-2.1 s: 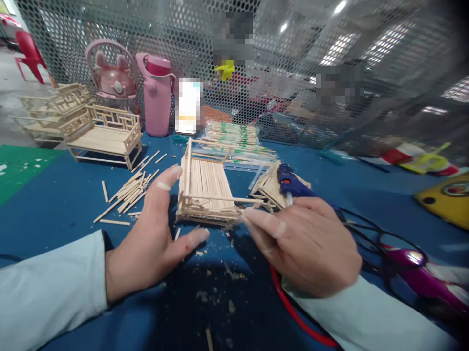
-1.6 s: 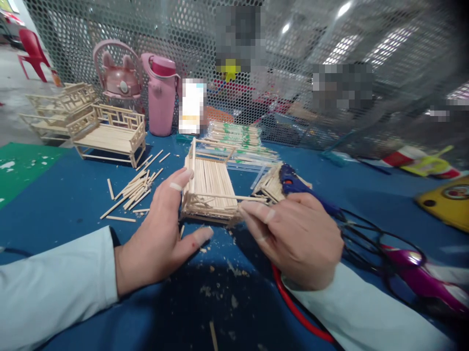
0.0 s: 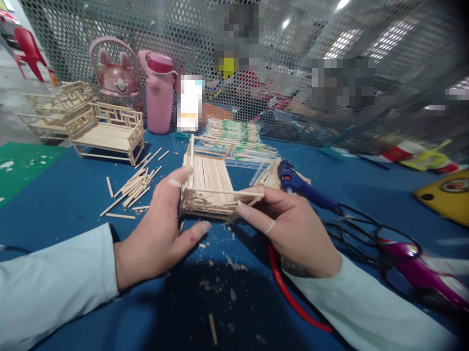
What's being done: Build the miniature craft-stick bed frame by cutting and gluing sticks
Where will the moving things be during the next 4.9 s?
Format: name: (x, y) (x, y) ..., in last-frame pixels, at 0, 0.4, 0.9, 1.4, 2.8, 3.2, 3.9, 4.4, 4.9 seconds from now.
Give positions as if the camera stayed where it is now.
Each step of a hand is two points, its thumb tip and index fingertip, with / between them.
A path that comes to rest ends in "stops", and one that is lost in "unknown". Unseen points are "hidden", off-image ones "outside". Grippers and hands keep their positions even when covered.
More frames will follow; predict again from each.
left hand: (202, 222)/(192, 168) (202, 221)/(193, 167) (200, 219)/(188, 165) (203, 201)/(198, 151) (208, 202)/(233, 166) (216, 203)/(228, 168) (219, 197)/(215, 185) (220, 197)/(216, 189) (220, 196)/(212, 193)
right hand: (235, 205)/(231, 202) (235, 206)/(231, 202) (258, 216)/(260, 177) (313, 173)/(299, 215) (284, 183)/(279, 176) (228, 212)/(226, 194) (226, 212)/(221, 192) stops

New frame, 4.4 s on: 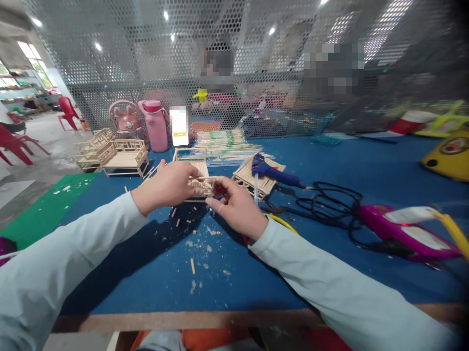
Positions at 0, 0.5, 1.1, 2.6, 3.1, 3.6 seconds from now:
blue hot glue gun: (273, 172) (273, 172) (273, 172) (266, 169) (269, 161) (266, 180)
left hand: (201, 188)/(199, 184) (201, 187)/(197, 187) (203, 185)/(194, 185) (160, 180)/(164, 181) (170, 196)/(170, 179) (177, 200)/(173, 186)
right hand: (209, 199)/(204, 184) (209, 200)/(204, 185) (208, 200)/(204, 186) (266, 176)/(262, 169) (263, 165)/(265, 172) (262, 190)/(257, 170)

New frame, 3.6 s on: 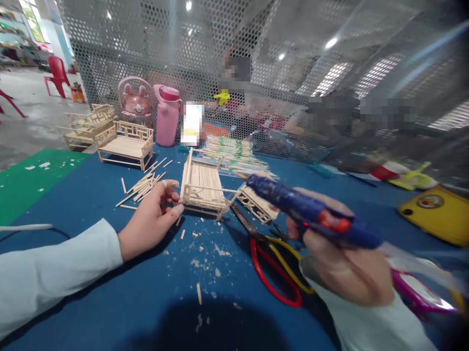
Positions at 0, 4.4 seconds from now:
blue hot glue gun: (315, 214) (321, 194)
left hand: (183, 205)/(180, 188) (192, 197)/(184, 187)
right hand: (301, 221)/(289, 193) (298, 197)/(301, 171)

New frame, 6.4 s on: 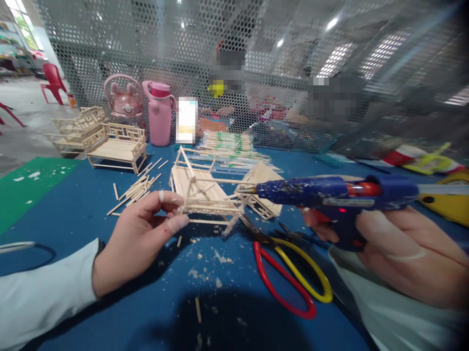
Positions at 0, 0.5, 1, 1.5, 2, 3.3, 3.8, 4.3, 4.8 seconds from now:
craft-stick bed frame under construction: (205, 193) (205, 193) (204, 188) (202, 185) (202, 185) (201, 184) (201, 184) (201, 184) (210, 190)
blue hot glue gun: (339, 198) (358, 201) (279, 178) (287, 186) stops
tiny wooden stick piece: hidden hidden (178, 239) hidden hidden (199, 227) (217, 212) (217, 197) (217, 197)
left hand: (186, 216)/(181, 207) (185, 216)/(180, 206) (179, 203)/(178, 189) (180, 204)/(183, 194) (179, 207)/(183, 201) (200, 221)/(193, 222) (220, 204)/(207, 207) (197, 185)/(222, 149) (210, 198)/(220, 178)
right hand: (351, 208)/(314, 212) (379, 206)/(337, 215) (278, 185)/(280, 166) (195, 248)/(184, 248) (185, 248)/(185, 252) (204, 232)/(203, 232) (221, 215)/(220, 218) (220, 197)/(223, 206) (224, 199)/(225, 209)

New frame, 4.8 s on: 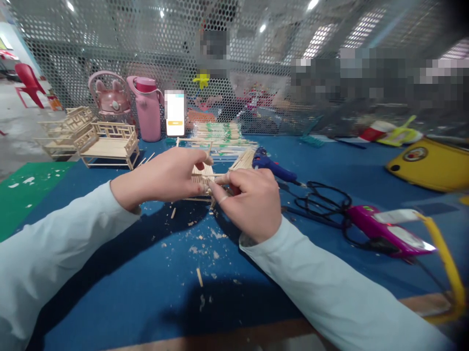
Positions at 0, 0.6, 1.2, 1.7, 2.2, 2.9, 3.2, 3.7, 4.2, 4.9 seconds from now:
left hand: (204, 184)/(212, 166) (207, 180)/(207, 181) (206, 181)/(205, 183) (206, 183)/(205, 182) (202, 183)/(203, 177) (201, 180)/(201, 179) (202, 180)/(201, 179) (202, 181)/(201, 180) (202, 181)/(203, 176) (202, 179)/(212, 161)
right hand: (217, 183)/(219, 192) (216, 182)/(220, 192) (233, 187)/(231, 180) (215, 183)/(224, 157) (213, 182)/(222, 161) (207, 181)/(206, 178) stops

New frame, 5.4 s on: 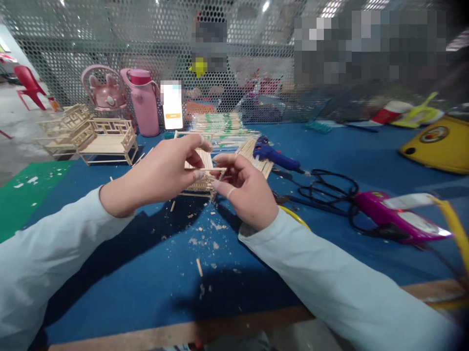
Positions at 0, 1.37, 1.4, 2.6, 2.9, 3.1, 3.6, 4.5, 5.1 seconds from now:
craft-stick bed frame under construction: (201, 170) (191, 171) (191, 171) (191, 171) (191, 171) (191, 171) (199, 167) (205, 181) (201, 177)
short wooden stick: (199, 267) (199, 267) (199, 267) (194, 229) (220, 194) (217, 177) (224, 171) (224, 175) (215, 174)
left hand: (200, 170)/(210, 151) (142, 165)/(140, 182) (143, 167)/(143, 181) (161, 187)/(160, 181) (157, 180)/(150, 158) (175, 150)/(168, 112) (198, 176)/(222, 129) (223, 178)/(240, 137) (202, 180)/(223, 127)
right hand: (212, 184)/(214, 162) (228, 175)/(244, 203) (219, 184)/(232, 207) (194, 227)/(190, 231) (219, 190)/(217, 193) (223, 175)/(223, 178) (230, 171)/(234, 164) (234, 178)/(231, 175) (229, 167)/(224, 172)

